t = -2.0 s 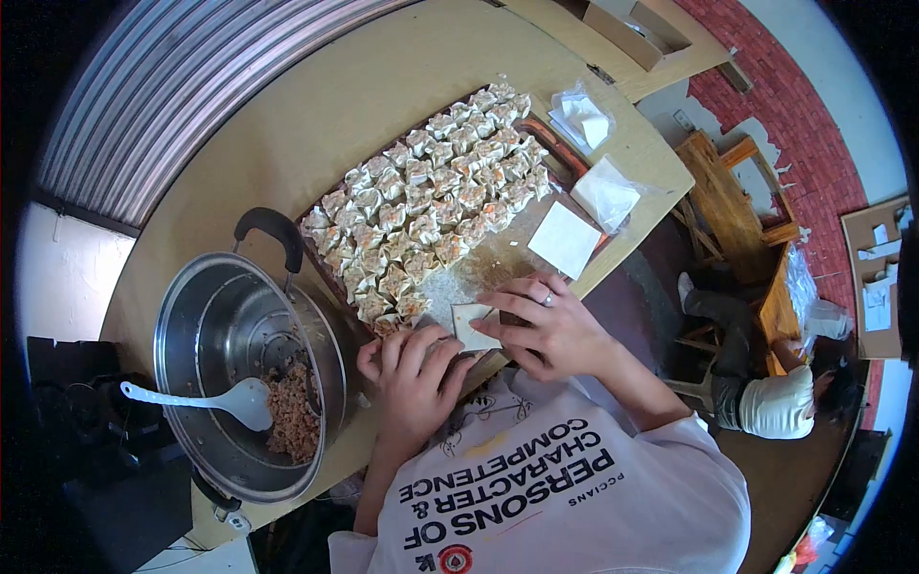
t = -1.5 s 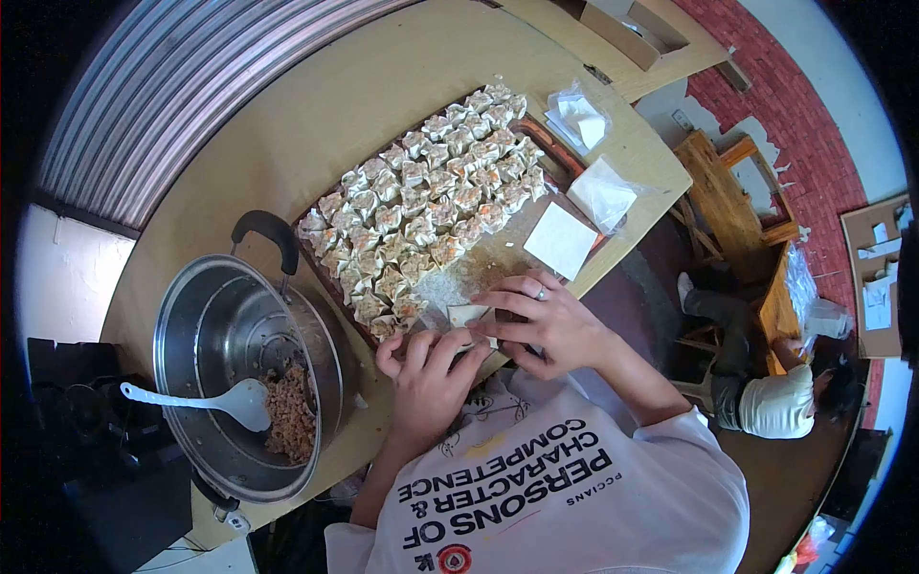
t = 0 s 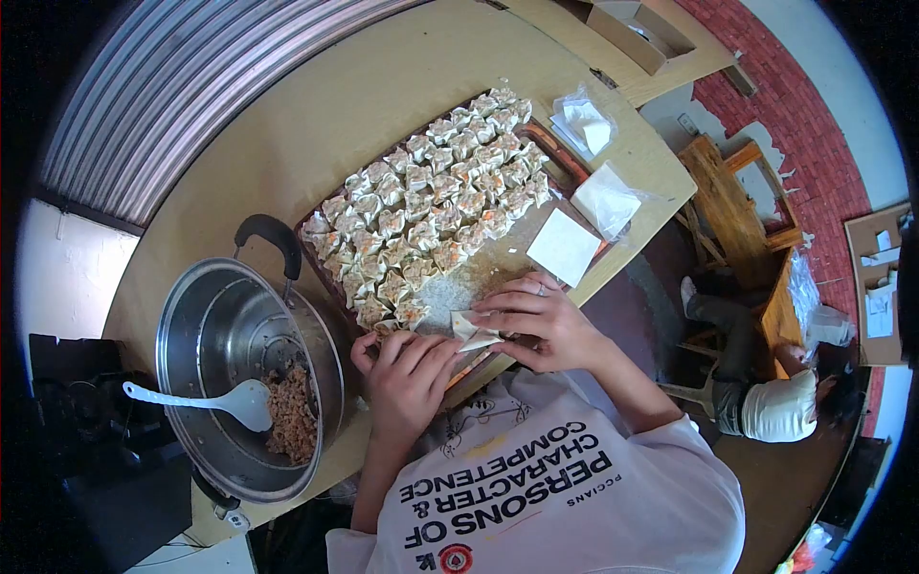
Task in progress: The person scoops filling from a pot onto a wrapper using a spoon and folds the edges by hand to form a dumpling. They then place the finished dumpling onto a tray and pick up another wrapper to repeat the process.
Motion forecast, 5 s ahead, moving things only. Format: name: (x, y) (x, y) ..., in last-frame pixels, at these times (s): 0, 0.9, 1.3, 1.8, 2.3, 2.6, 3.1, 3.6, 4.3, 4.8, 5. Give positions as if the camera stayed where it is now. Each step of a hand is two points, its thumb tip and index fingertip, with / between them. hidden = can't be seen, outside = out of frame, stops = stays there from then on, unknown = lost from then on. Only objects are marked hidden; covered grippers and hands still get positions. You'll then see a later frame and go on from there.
left hand: (456, 356)/(453, 342) (460, 351)/(459, 337) (458, 358)/(455, 345) (474, 356)/(473, 335) (472, 354)/(468, 336) (472, 357)/(462, 343) (472, 358)/(463, 346) (473, 359)/(469, 347) (473, 357)/(468, 347) (472, 358)/(468, 343) (472, 358)/(472, 339)
right hand: (497, 345)/(476, 325) (495, 346)/(479, 332) (494, 346)/(481, 333) (516, 326)/(500, 306) (506, 323)/(498, 310) (508, 345)/(503, 336) (504, 356)/(495, 345) (502, 356)/(490, 341) (507, 358)/(486, 332) (512, 355)/(490, 335) (521, 326)/(501, 306)

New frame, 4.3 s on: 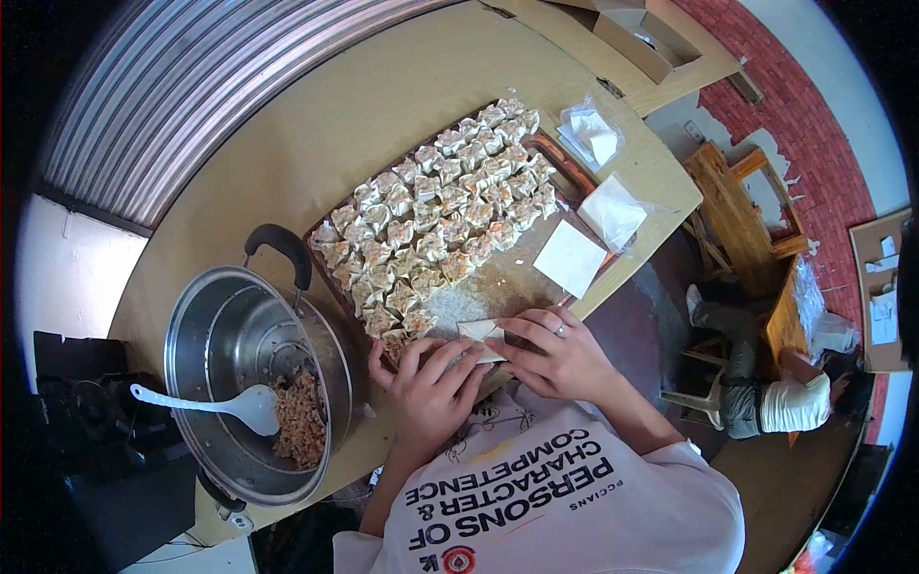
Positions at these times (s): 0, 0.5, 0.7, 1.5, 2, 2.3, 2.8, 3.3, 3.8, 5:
left hand: (480, 367)/(474, 357) (478, 368)/(475, 353) (478, 368)/(478, 349) (478, 367)/(479, 350) (476, 365)/(478, 350) (474, 364)/(478, 349) (476, 367)/(477, 349) (447, 356)/(458, 320) (458, 345)/(460, 328) (466, 362)/(471, 324)
right hand: (513, 368)/(492, 343) (517, 365)/(497, 346) (527, 336)/(507, 317) (514, 323)/(509, 313) (508, 329)/(505, 321) (510, 340)/(498, 328) (512, 365)/(489, 343) (510, 359)/(495, 345) stops

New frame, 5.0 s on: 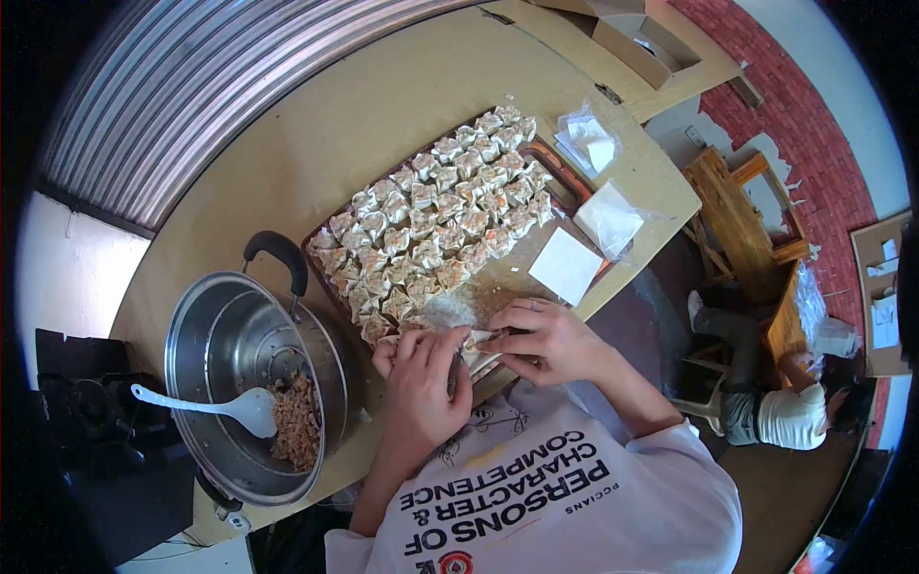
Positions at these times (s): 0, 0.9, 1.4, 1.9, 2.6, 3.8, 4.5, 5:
left hand: (460, 369)/(464, 331) (471, 382)/(469, 364) (466, 369)/(469, 352) (469, 371)/(474, 354) (464, 366)/(465, 337) (461, 377)/(476, 356) (462, 369)/(468, 354) (463, 366)/(467, 350)
right hand: (506, 362)/(487, 350) (507, 356)/(488, 344) (511, 357)/(490, 348) (507, 356)/(496, 345) (510, 349)/(502, 324) (503, 358)/(495, 341) (500, 359)/(494, 342) (510, 372)/(484, 353)

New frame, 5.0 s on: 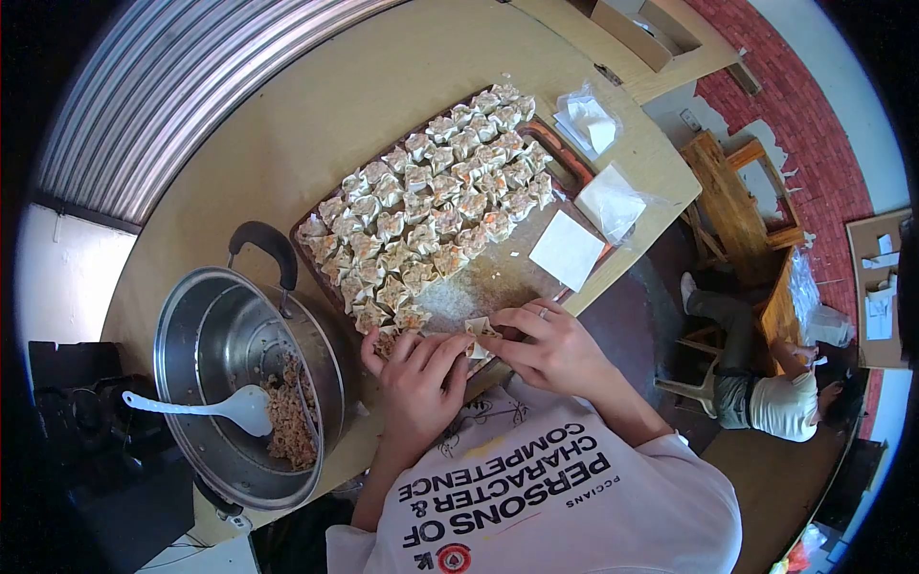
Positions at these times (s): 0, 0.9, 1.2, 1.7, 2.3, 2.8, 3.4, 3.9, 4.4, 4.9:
left hand: (463, 356)/(467, 339) (464, 360)/(469, 348) (466, 358)/(469, 343) (460, 358)/(459, 343) (461, 361)/(461, 342) (448, 368)/(449, 341) (460, 365)/(450, 345) stops
right hand: (512, 361)/(485, 342) (503, 346)/(496, 320) (500, 346)/(491, 332) (503, 351)/(490, 332) (498, 348)/(487, 334) (489, 356)/(490, 344) (502, 344)/(479, 320) (491, 346)/(479, 332) stops

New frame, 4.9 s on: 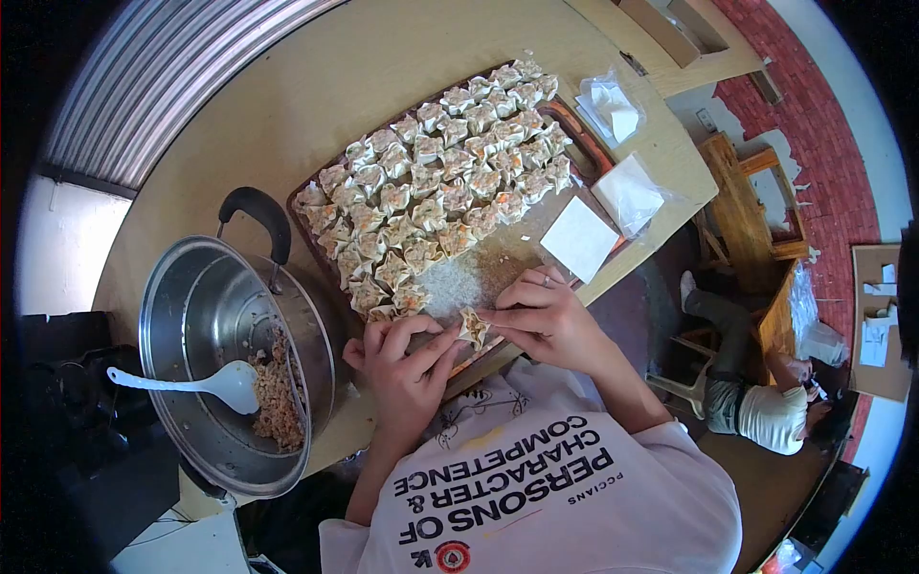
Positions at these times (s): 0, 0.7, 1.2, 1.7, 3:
square wrapper dumpling with meat filling: (472, 327) (476, 322) (483, 308) stops
left hand: (456, 347)/(453, 329) (454, 344)/(454, 330) (451, 333)/(465, 306) (461, 334)/(462, 319) (466, 335)/(464, 325)
right hand: (495, 335)/(482, 318) (499, 323)/(484, 308) (507, 333)/(506, 310) (509, 319)/(500, 305) (508, 314)/(503, 304)

